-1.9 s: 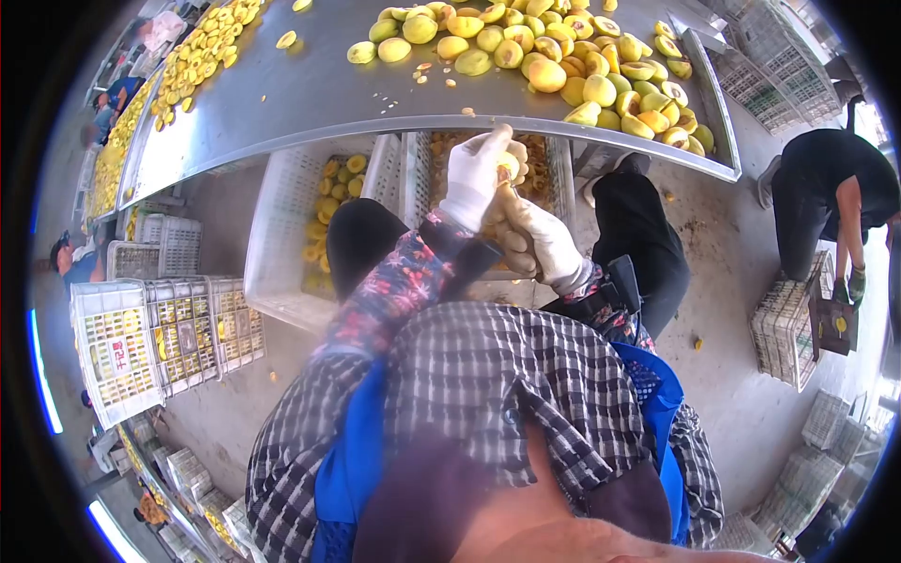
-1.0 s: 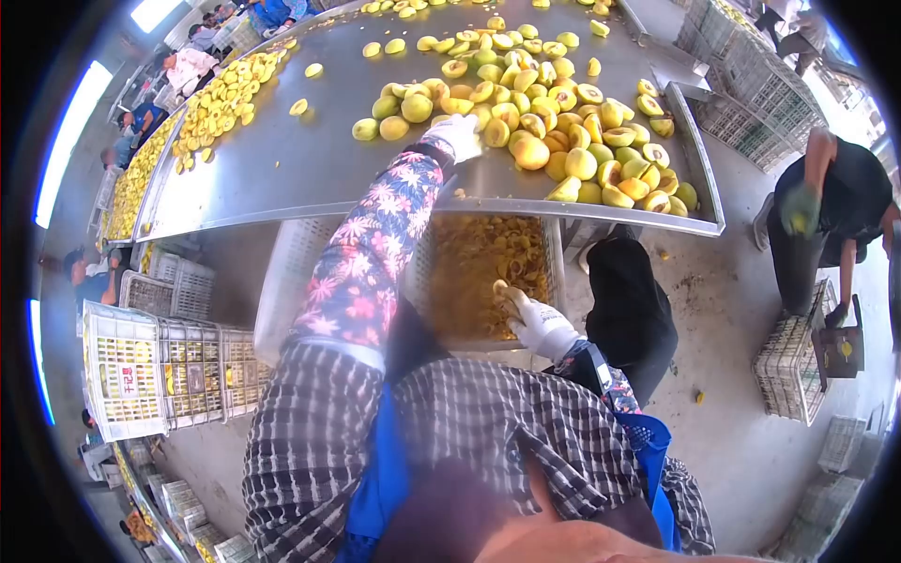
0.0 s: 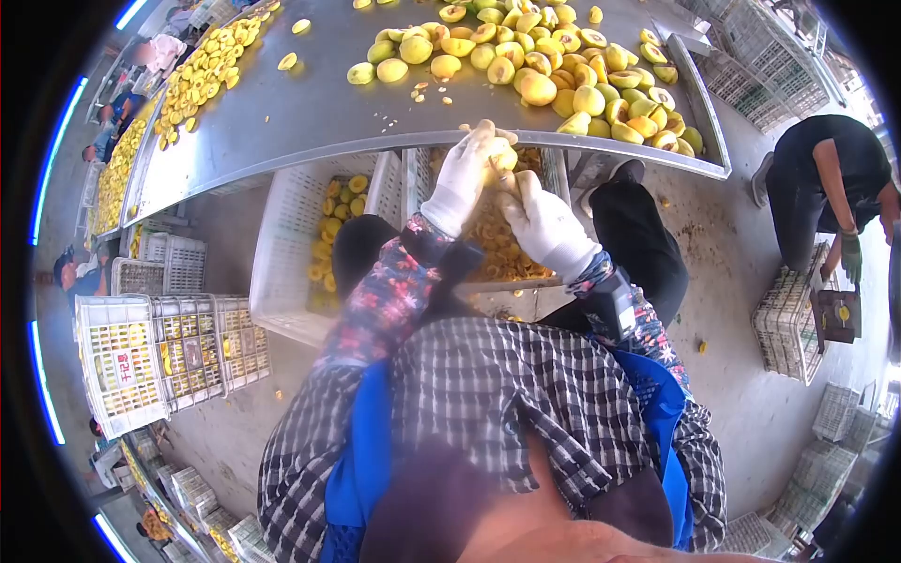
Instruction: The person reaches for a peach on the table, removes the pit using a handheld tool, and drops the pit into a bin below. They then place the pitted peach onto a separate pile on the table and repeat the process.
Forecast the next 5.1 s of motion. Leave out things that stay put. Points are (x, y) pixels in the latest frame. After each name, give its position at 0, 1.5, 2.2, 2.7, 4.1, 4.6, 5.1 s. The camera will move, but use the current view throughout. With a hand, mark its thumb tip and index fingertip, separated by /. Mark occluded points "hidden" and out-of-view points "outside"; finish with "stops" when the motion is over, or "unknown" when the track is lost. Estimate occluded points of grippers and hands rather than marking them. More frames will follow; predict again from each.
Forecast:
metal pitting tool: (508, 182) hidden (514, 148) (505, 167) (524, 232) (520, 241) (511, 225)
yellow peach half: hidden (546, 63) (484, 135) (492, 145) hidden hidden hidden
yellow peach half: hidden hidden hidden hidden hidden (539, 63) (483, 83)
left hand: (484, 128)/(512, 142) (542, 103)/(565, 86) (457, 108)/(497, 109) (470, 118)/(501, 125) (352, 140)/(340, 130) (545, 94)/(535, 64) (460, 56)/(478, 66)
right hand: (507, 200)/(515, 186) (517, 258)/(514, 236) (517, 172)/(525, 152) (508, 190)/(518, 176) (526, 255)/(528, 227) (523, 260)/(528, 236) (518, 243)/(512, 213)

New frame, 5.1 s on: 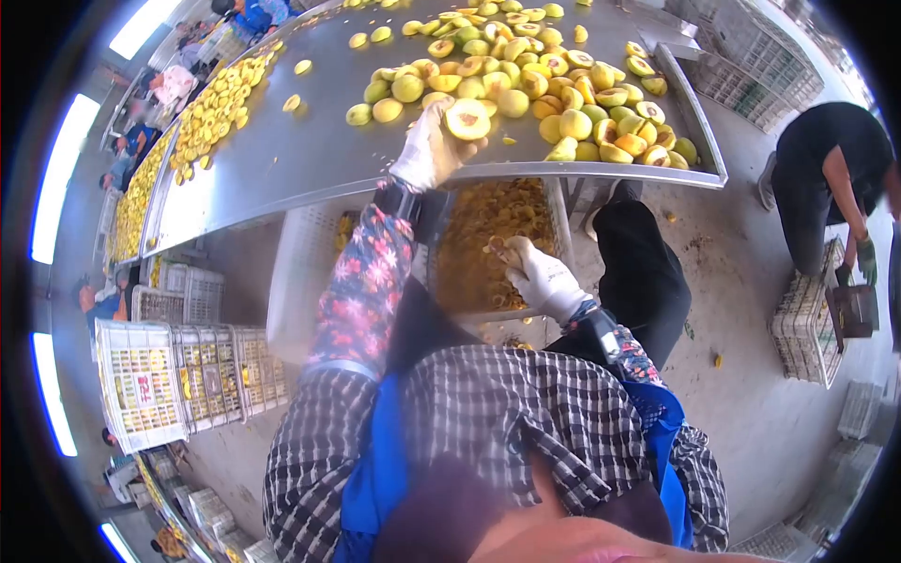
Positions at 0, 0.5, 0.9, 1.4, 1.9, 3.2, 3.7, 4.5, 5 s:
metal pitting tool: (504, 255) (486, 203) (484, 210) (488, 226) (494, 222) (500, 224) (509, 225) (501, 227) (503, 217)
yellow peach half: (467, 120) (461, 189) (464, 199) (475, 211) (477, 213) (485, 206) (489, 217) (487, 215) (481, 212)
left hand: (442, 96)/(462, 103) (434, 161)/(474, 171) (438, 175)/(472, 172) (456, 177)/(483, 185) (461, 189)/(479, 183) (463, 186)/(486, 182) (478, 189)/(503, 190) (462, 176)/(491, 192) (449, 180)/(479, 187)
right hand: (511, 271)/(504, 243) (489, 227)/(495, 201) (489, 233)/(501, 215) (494, 250)/(503, 233) (503, 245)/(507, 227) (504, 244)/(512, 231) (514, 240)/(520, 223) (502, 249)/(511, 233) (503, 241)/(516, 230)

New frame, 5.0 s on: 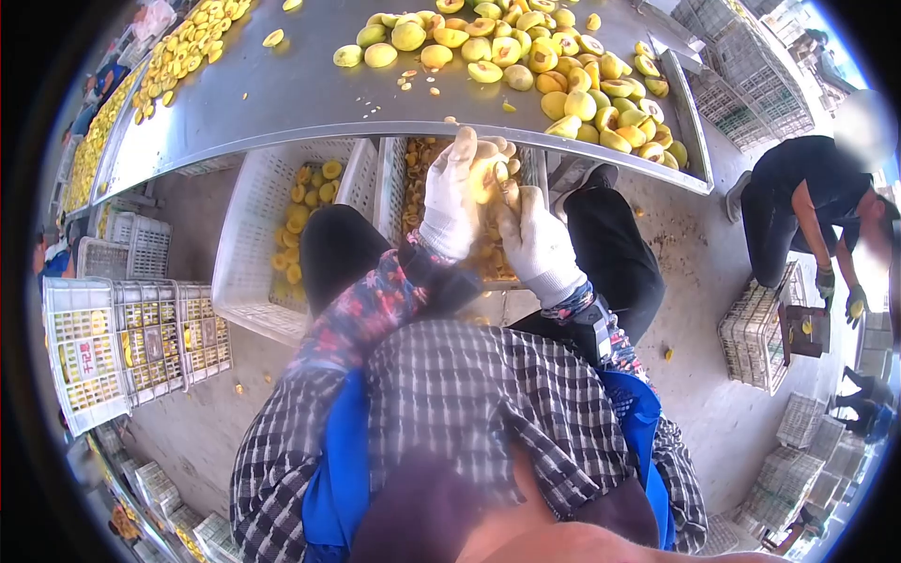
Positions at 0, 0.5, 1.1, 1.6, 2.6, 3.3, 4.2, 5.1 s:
metal pitting tool: (505, 184) (510, 196) (504, 219) (510, 216) (508, 219) (462, 227) hidden hidden
yellow peach half: (486, 175) (502, 178) (508, 200) (519, 193) (510, 186) (392, 150) hidden hidden
left hand: (458, 134)/(487, 147) (490, 137)/(513, 153) (506, 163)/(516, 184) (516, 148)/(522, 165) (496, 140)/(507, 156) (347, 117)/(376, 119) (422, 142)/(431, 110) (435, 118)/(440, 91)
right hand: (502, 210)/(517, 200) (509, 220)/(519, 208) (501, 234)/(507, 226) (508, 236)/(514, 226) (501, 237)/(515, 229) (464, 245)/(471, 234) (486, 191)/(486, 158) (656, 106)/(661, 91)

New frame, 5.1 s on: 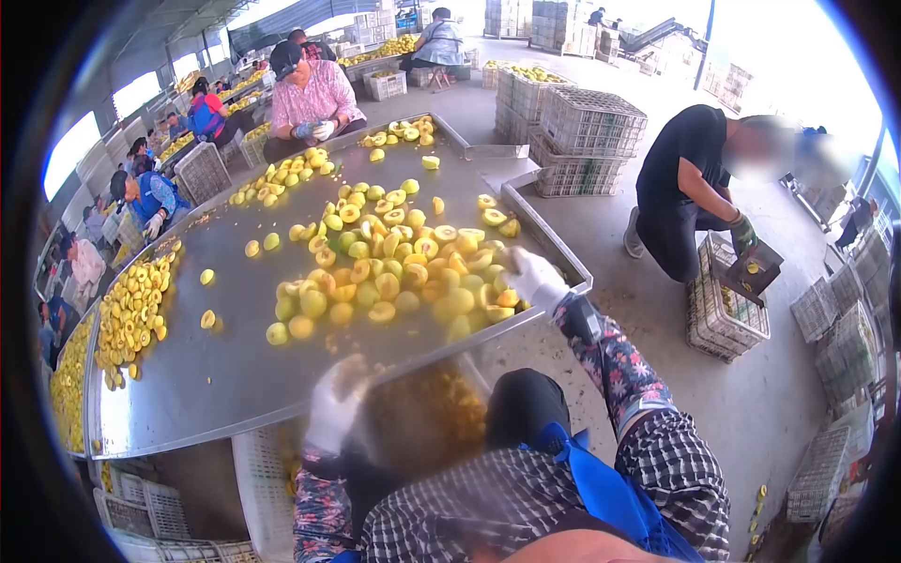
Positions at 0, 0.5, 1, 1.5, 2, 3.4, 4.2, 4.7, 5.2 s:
metal pitting tool: hidden hidden hidden hidden hidden (380, 383) (399, 390) (406, 395) (416, 387)
pile of peach halves: (401, 260) (400, 278) (394, 287) (401, 290) stops
yellow peach half: hidden hidden hidden hidden hidden (362, 370) (381, 376) (395, 377) (390, 381)
left hand: (365, 383)/(358, 360) (253, 330)/(248, 322) (289, 284)/(281, 279) (362, 288)/(359, 270) (347, 280)/(349, 268) (332, 347)/(359, 341) (358, 355)/(381, 351) (371, 352)/(397, 352) (366, 359)/(385, 356)
right hand: (503, 276)/(503, 255) (499, 262)/(505, 252) (503, 208)/(505, 195) (423, 241)/(421, 231) (420, 249)/(420, 240) (392, 402)/(388, 374) (413, 408)/(409, 379) (418, 407)/(401, 404) (432, 408)/(426, 385)

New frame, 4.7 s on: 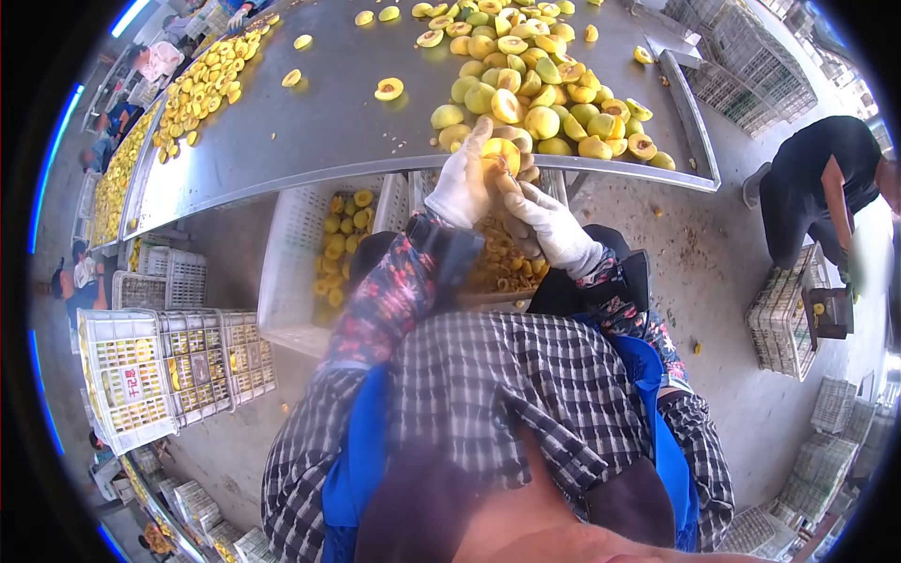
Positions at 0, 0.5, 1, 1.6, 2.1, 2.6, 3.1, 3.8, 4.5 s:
metal pitting tool: (504, 180) (516, 179) (530, 207) (523, 226) (492, 164) (494, 172) (483, 175) (503, 238) (512, 253)
yellow peach half: (498, 158) (488, 162) (453, 166) hidden hidden hidden hidden hidden hidden
yellow peach half: hidden hidden hidden (470, 139) (470, 148) (475, 149) (480, 156) (429, 153) hidden
left hand: (484, 120)/(513, 132) (473, 127)/(493, 135) (455, 147)/(458, 136) (475, 143)/(468, 123) (455, 137)/(470, 129) (447, 119)/(480, 123) (455, 118)/(488, 135) (425, 126)/(435, 129) (474, 134)/(460, 112)
right hand: (514, 197)/(492, 189) (522, 209)/(527, 182) (535, 219)/(537, 204) (523, 235)/(530, 220) (497, 191)/(502, 159) (498, 197)/(503, 172) (498, 194)/(484, 202) (518, 257)/(513, 237) (514, 264)/(523, 256)

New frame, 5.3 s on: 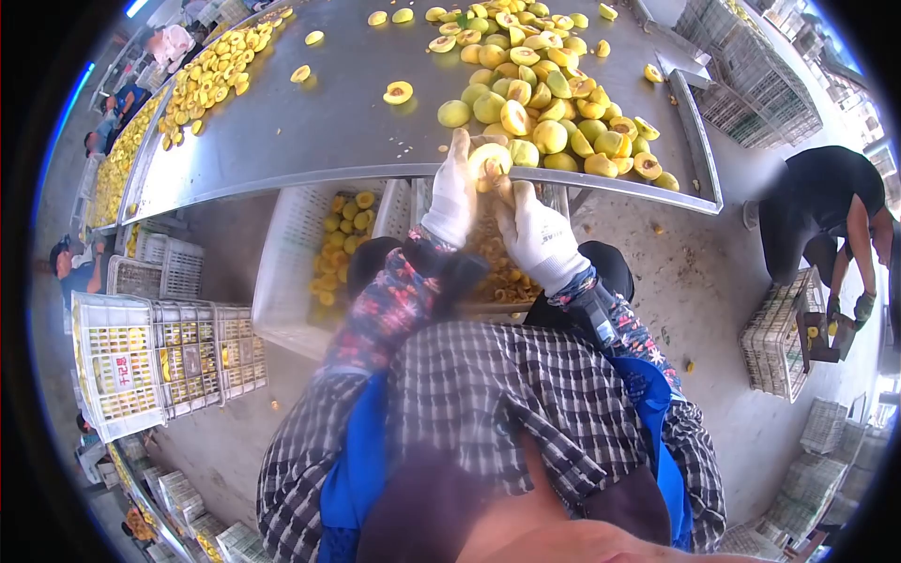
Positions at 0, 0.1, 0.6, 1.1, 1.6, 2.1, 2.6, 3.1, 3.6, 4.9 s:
metal pitting tool: (501, 186) (502, 186) (503, 212) (504, 234) (505, 254) (507, 230) (509, 202) (511, 169) (499, 183) (506, 249)
yellow peach half: (489, 165) (490, 166) (495, 179) (513, 185) hidden hidden hidden hidden hidden hidden
yellow peach half: (397, 91) (397, 91) (397, 91) (397, 91) (397, 91) (402, 96) (425, 110) (496, 155) (503, 167) hidden
left hand: (460, 127)/(501, 140) (459, 128)/(501, 144) (474, 138)/(496, 159) (509, 135)/(516, 157) (402, 165)/(388, 156) (399, 93)/(400, 86) (428, 106)/(433, 99) (471, 118)/(501, 125) (486, 129)/(509, 147) (474, 111)/(467, 92)
right hand: (500, 208)/(514, 182) (503, 213)/(511, 188) (502, 223)/(509, 193) (526, 212)/(516, 238) (508, 270)/(515, 257) (491, 274)/(487, 260) (503, 260)/(490, 239) (512, 193)/(521, 159) (508, 207)/(495, 204) (510, 265)/(508, 249)

